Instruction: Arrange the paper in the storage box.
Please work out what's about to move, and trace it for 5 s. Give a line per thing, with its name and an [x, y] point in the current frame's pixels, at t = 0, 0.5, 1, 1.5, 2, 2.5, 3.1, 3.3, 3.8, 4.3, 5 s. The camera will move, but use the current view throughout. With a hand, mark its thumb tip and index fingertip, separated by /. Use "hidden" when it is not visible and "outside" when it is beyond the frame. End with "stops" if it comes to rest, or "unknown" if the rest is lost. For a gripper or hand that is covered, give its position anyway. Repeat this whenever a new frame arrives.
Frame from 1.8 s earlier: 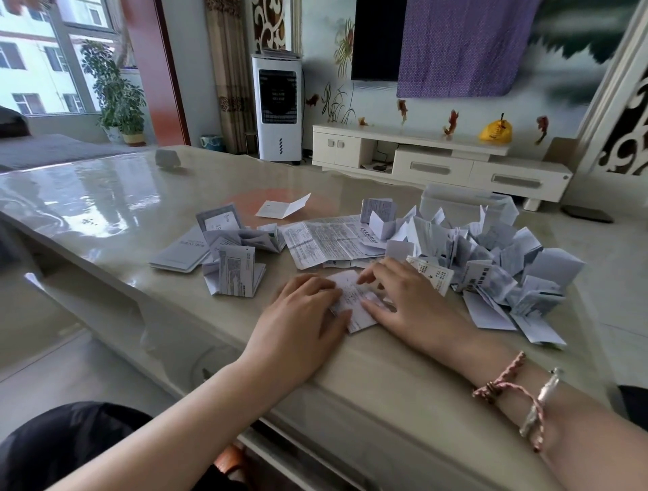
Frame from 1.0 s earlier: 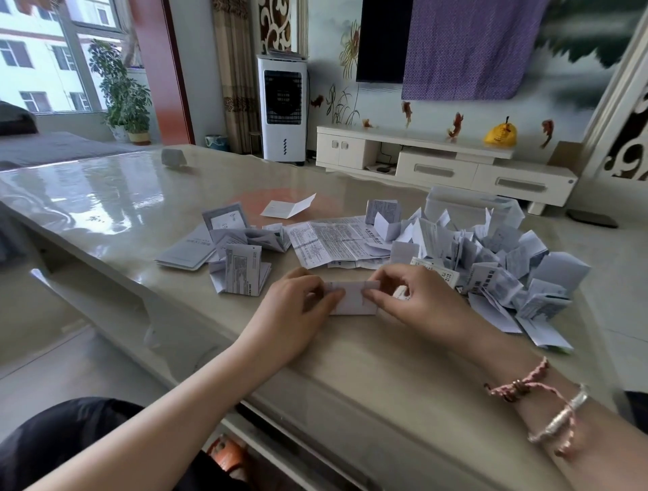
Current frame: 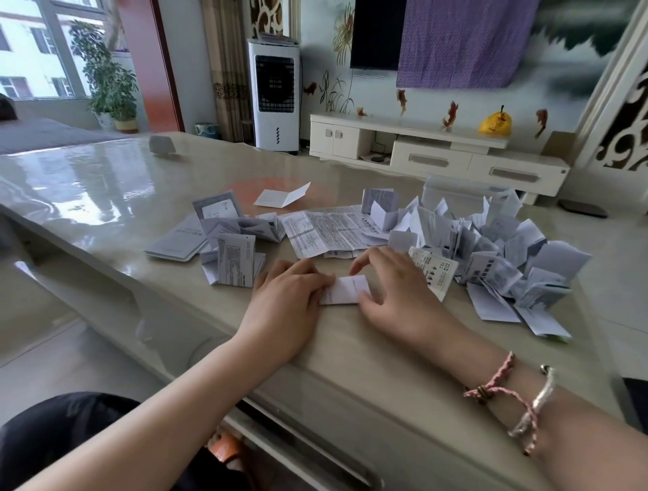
folded white printed form: [344, 290] [370, 282] [399, 273] [434, 262] stops
white leaflet with dense text: [326, 232] [326, 232] [322, 210] [339, 227] [337, 257] [335, 272] [351, 293] [348, 291] [339, 287] [344, 293] [344, 294]
left hand: [322, 280]/[339, 271] [326, 255]/[330, 248] [334, 232]/[325, 200] [327, 256]/[342, 233] [313, 294]/[317, 229] [321, 280]/[315, 258] [330, 298]/[335, 293] [346, 319]/[338, 294] [321, 283]/[312, 253] [325, 276]/[329, 269] [342, 290]/[344, 282]
right hand: [359, 288]/[351, 268] [385, 266]/[365, 249] [395, 264]/[384, 246] [356, 266]/[340, 239] [392, 294]/[368, 290] [366, 262]/[397, 248] [349, 317]/[344, 291] [356, 309]/[348, 294] [357, 275]/[367, 275] [361, 287]/[358, 269] [368, 301]/[345, 295]

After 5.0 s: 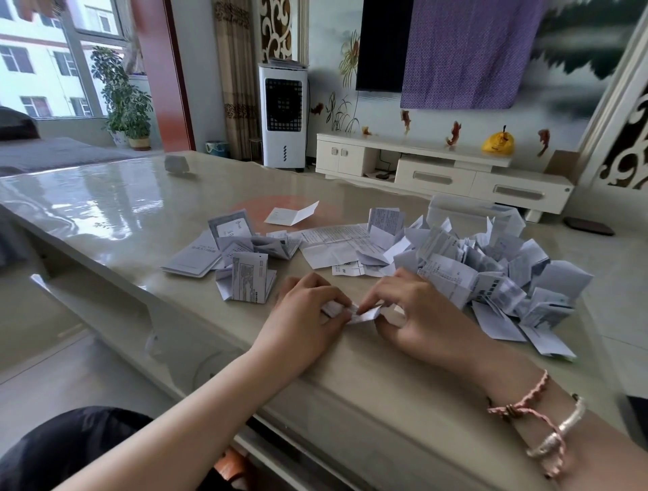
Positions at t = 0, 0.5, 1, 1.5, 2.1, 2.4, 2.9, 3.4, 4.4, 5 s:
white leaflet with dense text: [354, 313] [345, 300] [342, 302] [345, 305] [349, 305] [347, 303] [327, 285] [326, 279] hidden [325, 275]
white leaflet with bold title: [333, 246] [333, 246] [333, 246] [333, 246] [333, 246] [315, 242] [326, 209] [367, 184] [361, 293] [366, 306]
left hand: [351, 308]/[353, 300] [347, 312]/[328, 284] [331, 296]/[321, 274] [333, 294]/[327, 292] [351, 307]/[342, 290] [359, 310]/[347, 287] [326, 286]/[329, 279] [343, 287]/[316, 235] [324, 303]/[316, 288] [335, 313]/[353, 290]
right hand: [377, 319]/[355, 313] [345, 298]/[348, 276] [337, 295]/[336, 268] [360, 305]/[370, 275] [348, 255]/[345, 241] [337, 252]/[330, 245] [360, 210]/[360, 211] [396, 197]/[403, 199] [388, 284]/[398, 299] [372, 315]/[386, 295]

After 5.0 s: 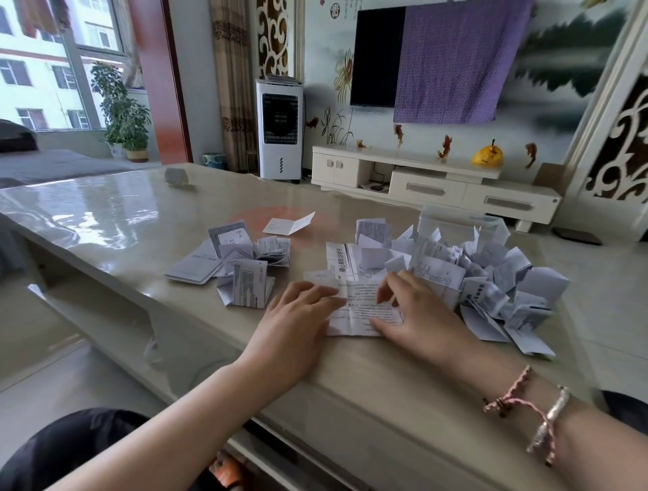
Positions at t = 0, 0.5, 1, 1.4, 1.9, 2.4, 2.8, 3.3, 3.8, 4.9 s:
white leaflet with bold title: [359, 308] [354, 306] [350, 319] [364, 321] [364, 322] [361, 312] [357, 311] [360, 312] [363, 310] [347, 279]
white leaflet with blank back: [344, 260] [344, 260] [344, 260] [344, 260] [344, 260] [344, 260] [344, 260] [344, 260] [339, 259] [356, 194]
left hand: [331, 316]/[348, 295] [341, 321]/[344, 301] [331, 317]/[335, 291] [317, 319]/[341, 314] [320, 326]/[359, 316] [356, 329]/[343, 318] [339, 310]/[341, 305] [355, 312]/[352, 298] [326, 298]/[337, 293] [342, 284]/[345, 273]
right hand: [366, 318]/[379, 299] [378, 312]/[368, 307] [358, 309]/[363, 275] [387, 319]/[380, 286] [393, 324]/[362, 305] [368, 309]/[380, 312] [366, 292]/[377, 297] [353, 310]/[374, 289] [354, 269]/[352, 255] [386, 189]/[391, 181]

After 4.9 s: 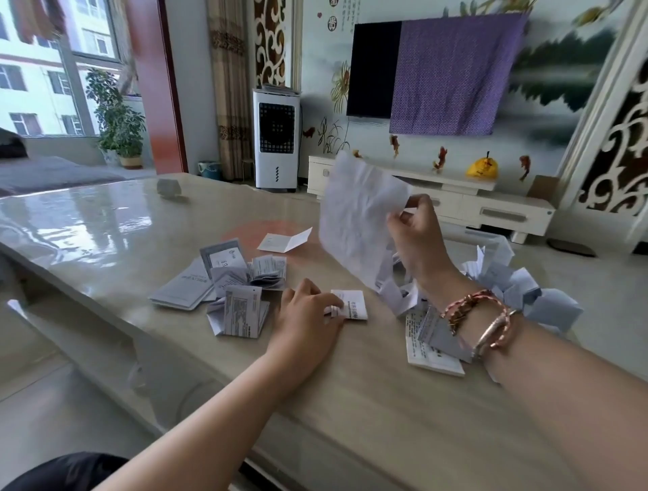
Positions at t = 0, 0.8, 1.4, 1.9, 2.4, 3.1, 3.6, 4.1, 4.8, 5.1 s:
white leaflet with blank back: [360, 219] [375, 338] [367, 341] [371, 343] [373, 338] [368, 347] [372, 349] [366, 343] [364, 349] [358, 336]
left hand: [343, 310]/[345, 297] [352, 369]/[351, 368] [338, 325]/[328, 301] [335, 331]/[363, 326] [382, 358]/[365, 341] [343, 336]/[349, 323] [360, 344]/[358, 337] [355, 350]/[345, 326] [347, 341]/[350, 341] [338, 327]/[347, 324]
right hand: [391, 210]/[395, 202] [417, 358]/[427, 355] [385, 317]/[404, 298] [383, 323]/[395, 301] [384, 360]/[372, 340] [394, 338]/[389, 321] [391, 363]/[373, 343] [391, 349]/[376, 336] [375, 362]/[357, 344] [381, 351]/[360, 338]

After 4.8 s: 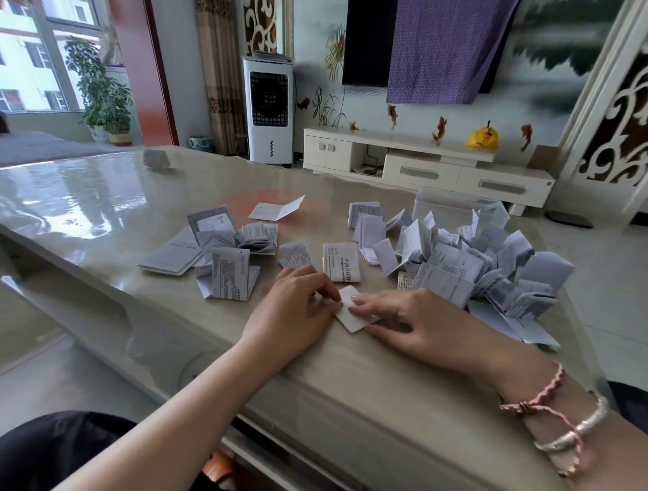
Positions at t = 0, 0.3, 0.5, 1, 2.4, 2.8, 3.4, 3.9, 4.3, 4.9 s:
white leaflet with bold title: [341, 261] [341, 261] [341, 261] [337, 270] [248, 187] [266, 179] [334, 252] [336, 245] [338, 239] [341, 230]
white leaflet with blank back: [353, 309] [347, 296] [355, 249] [307, 258] hidden hidden [333, 228] [326, 224] [343, 218] [399, 192]
small white bifold card: [276, 210] [276, 210] [276, 210] [276, 210] [285, 211] [299, 172] [360, 212] [336, 256] [341, 251] [395, 222]
left hand: [336, 302]/[339, 301] [327, 288]/[335, 285] [320, 250]/[317, 258] [286, 260]/[302, 221] [234, 192]/[245, 185] [252, 180]/[263, 175] [324, 229]/[331, 227] [321, 242]/[326, 249] [322, 222]/[341, 236] [331, 224]/[326, 207]
right hand: [364, 321]/[346, 304] [369, 308]/[348, 298] [382, 264]/[368, 248] [339, 272]/[338, 266] [292, 206]/[286, 212] [316, 173]/[314, 180] [387, 225]/[365, 210] [346, 259]/[333, 243] [378, 228]/[387, 234] [409, 218]/[411, 223]

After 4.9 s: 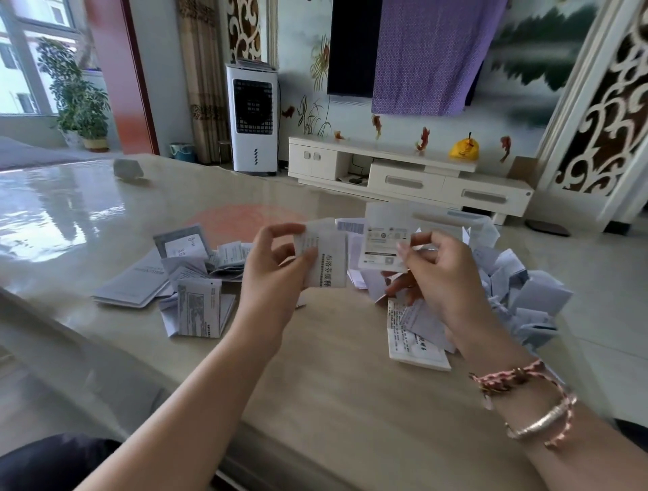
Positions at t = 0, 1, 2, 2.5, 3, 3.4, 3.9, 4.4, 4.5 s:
folded white printed form: [426, 324] [434, 320] [419, 268] [355, 275] [338, 285] [336, 288] [342, 282] hidden hidden
white leaflet with bold title: [326, 258] [336, 285] [344, 285] hidden hidden hidden hidden hidden hidden
cream leaflet with black lettering: [414, 341] [414, 341] [414, 341] [414, 341] [414, 341] [418, 338] [385, 273] [359, 279] [345, 278]
left hand: [315, 250]/[309, 230] [323, 266]/[324, 269] [328, 269]/[334, 269] [345, 261]/[351, 262] [332, 266]/[334, 268] [325, 272]/[327, 272] [338, 268]/[334, 270] [345, 268]/[344, 262] [335, 265]/[334, 262]
right hand: [399, 243]/[402, 248] [416, 310]/[423, 301] [409, 252]/[413, 249] [352, 262]/[352, 257] [393, 310]/[402, 288] [393, 327]/[399, 294] [389, 261]/[396, 255] [364, 263]/[373, 255] [400, 245]/[401, 236]

